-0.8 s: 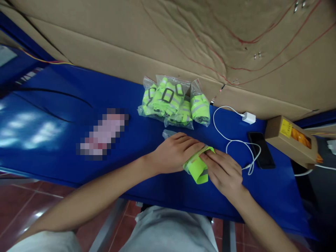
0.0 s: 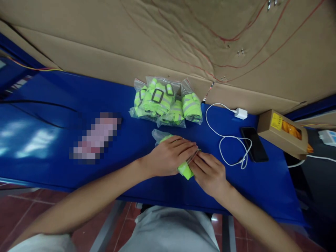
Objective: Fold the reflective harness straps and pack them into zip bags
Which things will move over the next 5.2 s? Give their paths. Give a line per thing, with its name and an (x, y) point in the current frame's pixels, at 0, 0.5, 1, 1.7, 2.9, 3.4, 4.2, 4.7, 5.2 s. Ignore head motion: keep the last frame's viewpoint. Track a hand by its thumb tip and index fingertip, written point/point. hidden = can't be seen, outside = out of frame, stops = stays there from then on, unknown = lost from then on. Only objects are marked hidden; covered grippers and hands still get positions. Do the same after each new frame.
neon yellow reflective harness: (182, 164) (174, 149) (175, 146) (166, 141) (181, 153) (186, 172) (187, 155) (189, 169) (177, 188)
clear plastic zip bag: (169, 146) (166, 143) (164, 140) (167, 142) (177, 152) (187, 171) (186, 157) (188, 169) (176, 187)
left hand: (188, 156)/(198, 149) (189, 155)/(197, 146) (175, 153)/(193, 136) (191, 161)/(193, 156) (196, 164)/(195, 147) (190, 135)/(195, 141) (193, 161)/(200, 150) (196, 148)/(199, 146) (198, 164)/(196, 152)
right hand: (195, 163)/(186, 160) (191, 162)/(184, 163) (194, 162)/(180, 151) (175, 178)/(177, 165) (200, 180)/(216, 170) (199, 156)/(200, 143) (199, 163)/(198, 147) (201, 154)/(199, 143) (186, 175)/(184, 168)

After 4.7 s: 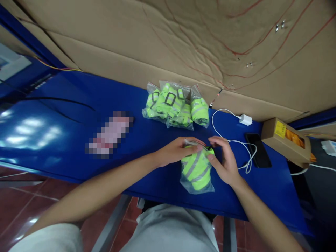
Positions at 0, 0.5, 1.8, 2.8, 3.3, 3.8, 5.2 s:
neon yellow reflective harness: (197, 169) (185, 186) (186, 175) (189, 159) (185, 163) (180, 177) (194, 166)
clear plastic zip bag: (197, 169) (184, 185) (185, 175) (188, 158) (184, 163) (180, 176) (195, 163)
left hand: (206, 149)/(207, 148) (207, 164)/(203, 154) (202, 143)/(204, 149) (193, 127)/(197, 131) (198, 133)/(201, 139) (203, 141)/(205, 151) (203, 144)/(203, 144)
right hand: (209, 155)/(208, 145) (194, 175)/(191, 168) (200, 163)/(199, 161) (203, 153)/(203, 146) (202, 158)/(199, 149) (194, 168)/(192, 169) (211, 146)/(215, 148)

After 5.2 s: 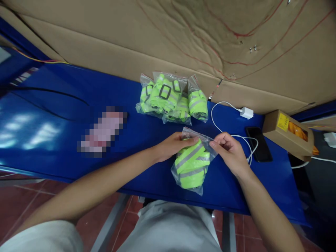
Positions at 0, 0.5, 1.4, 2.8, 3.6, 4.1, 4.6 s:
neon yellow reflective harness: (192, 163) (191, 160) (187, 161) (177, 165) (185, 157) (188, 165) (186, 170)
clear plastic zip bag: (193, 160) (192, 156) (189, 157) (180, 161) (187, 154) (188, 161) (187, 168)
left hand: (200, 140)/(202, 140) (194, 127)/(199, 135) (197, 144)/(202, 134) (198, 139)/(201, 139) (195, 129)/(196, 134) (203, 147)/(202, 139) (203, 157)/(205, 144)
right hand: (210, 142)/(214, 144) (213, 141)/(213, 146) (212, 147)/(207, 141) (211, 158)/(214, 158) (211, 142)/(213, 147) (208, 145)/(212, 151) (204, 148)/(207, 153)

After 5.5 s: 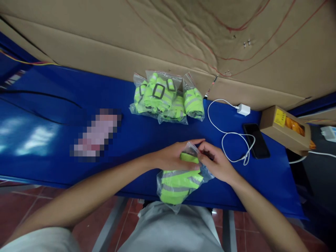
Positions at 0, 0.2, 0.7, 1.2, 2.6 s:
neon yellow reflective harness: (180, 180) (179, 183) (177, 185) (192, 172) (68, 89)
clear plastic zip bag: (182, 178) (181, 181) (180, 183) (196, 172) (68, 89)
left hand: (200, 170)/(207, 143) (199, 172)/(203, 136) (200, 177)/(204, 136) (197, 178)/(207, 144) (93, 138)/(101, 126)
right hand: (196, 154)/(200, 158) (196, 154)/(200, 159) (194, 153)/(196, 157) (210, 138)/(208, 144) (197, 149)/(193, 149)

